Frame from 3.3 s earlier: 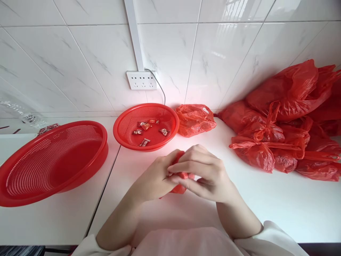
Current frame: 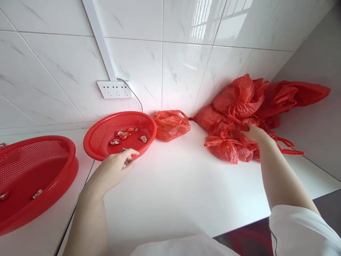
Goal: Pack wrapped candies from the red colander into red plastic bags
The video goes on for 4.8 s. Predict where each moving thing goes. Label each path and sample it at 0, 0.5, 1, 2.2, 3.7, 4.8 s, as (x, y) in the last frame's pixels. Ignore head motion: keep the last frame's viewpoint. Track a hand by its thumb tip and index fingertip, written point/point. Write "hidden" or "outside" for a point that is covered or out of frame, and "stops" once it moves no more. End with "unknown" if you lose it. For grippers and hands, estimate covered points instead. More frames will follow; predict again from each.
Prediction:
red plastic bag: (239, 134) (247, 136) stops
red plastic bag: hidden hidden hidden (137, 149) (147, 157) (163, 156)
bundle of empty red plastic bags: (172, 124) (172, 124) (172, 133) (166, 173) (177, 129) (187, 127)
left hand: (135, 160)/(139, 157) (136, 161)/(138, 159) (136, 163)/(139, 161) (140, 145)/(140, 138) (141, 162)/(141, 155) (147, 154)/(148, 156)
right hand: (239, 126)/(244, 121) (194, 119)/(189, 117) (181, 116)/(181, 121) (164, 144)/(162, 129) (182, 123)/(181, 122) (166, 166)/(161, 170)

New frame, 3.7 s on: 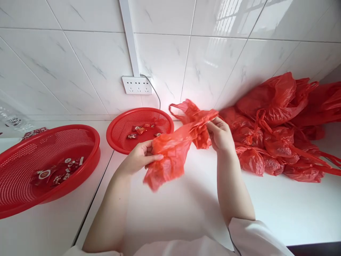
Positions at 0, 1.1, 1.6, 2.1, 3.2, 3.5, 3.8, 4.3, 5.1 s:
red plastic bag: (170, 154) (183, 155) (185, 163) (175, 172) (167, 184) (165, 182) (164, 179) (163, 188) (163, 188)
bundle of empty red plastic bags: (199, 128) (210, 129) stops
small red colander: (140, 130) (140, 130) (140, 130) (140, 130) (140, 130) (140, 130) (140, 130) (143, 132) (168, 130)
wrapped candies: (142, 132) (142, 132) (142, 132) (142, 132) (142, 132) (142, 132) (142, 132) (145, 132) (161, 155)
left hand: (162, 158)/(162, 151) (167, 151)/(167, 153) (182, 196)/(185, 193) (165, 180)/(169, 174) (165, 188)/(175, 181) (161, 192)/(164, 165) (157, 178)/(153, 162) (140, 157)/(144, 154) (156, 170)/(160, 164)
right hand: (206, 122)/(205, 121) (183, 165)/(178, 168) unknown

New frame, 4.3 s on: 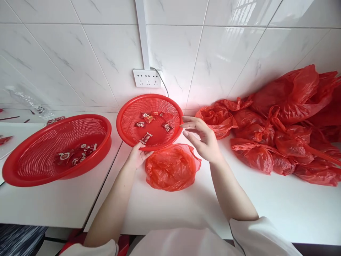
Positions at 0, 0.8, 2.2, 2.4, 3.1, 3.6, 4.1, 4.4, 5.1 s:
small red colander: (150, 122) (175, 122) (174, 122) (166, 119) (174, 122) (154, 114) (174, 117) (166, 115) (163, 111)
wrapped candies: (152, 123) (166, 145) (169, 146) (167, 145) (173, 145) (169, 152) (172, 169) stops
left hand: (146, 145)/(150, 143) (161, 159)/(165, 153) (164, 160)/(166, 152) (159, 156)/(163, 151) (162, 159)/(164, 155) (153, 153)/(158, 148) (161, 158)/(164, 151) (157, 155)/(162, 152) (154, 154)/(156, 150)
right hand: (185, 134)/(181, 130) (166, 156)/(165, 145) (164, 157)/(159, 150) (168, 149)/(164, 149) (164, 164)/(160, 147) (172, 149)/(172, 151) (168, 154)/(168, 140) (167, 161)/(164, 153) (169, 153)/(169, 139)

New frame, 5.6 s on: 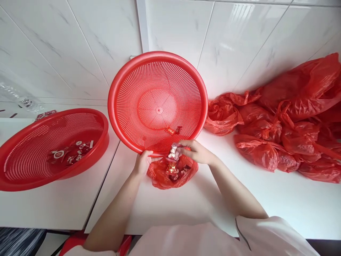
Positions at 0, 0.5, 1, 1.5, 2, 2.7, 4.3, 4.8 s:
small red colander: (158, 105) (167, 105) (163, 108) (170, 109) (159, 109) (159, 100) hidden (149, 121)
large red colander: (54, 149) (54, 149) (54, 149) (54, 149) (54, 149) (54, 149) (23, 219) (37, 162)
left hand: (154, 150)/(157, 146) (157, 153)/(160, 149) (156, 151)/(158, 148) (160, 153)/(163, 146) (155, 150)/(157, 147) (154, 156)/(157, 151) unknown
right hand: (179, 151)/(175, 153) (181, 142)/(181, 132) (181, 149)/(176, 150) (177, 150)/(171, 140) (179, 153)/(175, 157) (189, 137)/(193, 129) (115, 189)/(111, 179) (86, 170)/(88, 153)

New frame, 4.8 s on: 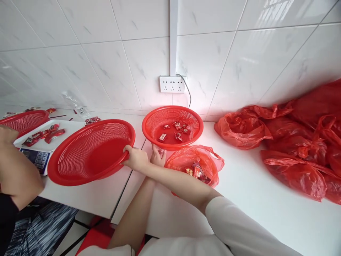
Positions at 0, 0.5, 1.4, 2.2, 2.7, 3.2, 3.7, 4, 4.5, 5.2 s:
red plastic bag: (196, 166) (196, 166) (208, 172) (229, 167) (209, 176) (196, 164) (211, 171) (212, 162) (211, 151) (223, 165)
wrapped candies: (197, 172) (197, 172) (206, 176) hidden hidden hidden hidden hidden hidden hidden
left hand: (165, 151)/(155, 142) (171, 181)/(165, 196) (189, 196)/(181, 202) (163, 134)/(162, 125) (209, 139)/(199, 150) (197, 137)/(204, 148) (212, 161)/(199, 169) (207, 153)/(207, 161) (177, 129)/(187, 123) (199, 144)/(199, 144)
right hand: (121, 163)/(123, 150) (194, 155)/(192, 142) (240, 149)/(240, 139) (278, 131)/(277, 124) (222, 145)/(209, 138) (221, 170)/(220, 172) (210, 149)/(196, 141) (211, 143)/(201, 143) (253, 129)/(254, 146) (245, 136)/(244, 137)

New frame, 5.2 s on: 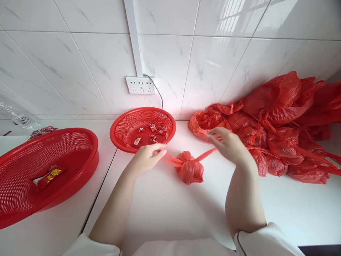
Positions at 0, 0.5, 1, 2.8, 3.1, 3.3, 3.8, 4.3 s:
red plastic bag: (190, 169) (213, 166) (266, 137) (256, 143) stops
red plastic bag: hidden hidden hidden hidden (169, 158) (172, 158) (172, 158) (183, 155)
left hand: (166, 150)/(168, 149) (162, 146)/(163, 139) (161, 147)/(164, 141) unknown
right hand: (207, 137)/(208, 137) (222, 161)/(204, 153) (256, 134)/(265, 126) (199, 137)/(205, 137) (180, 154)/(174, 141) (195, 148)/(186, 143) (187, 149)/(192, 150) (192, 145)/(190, 141)

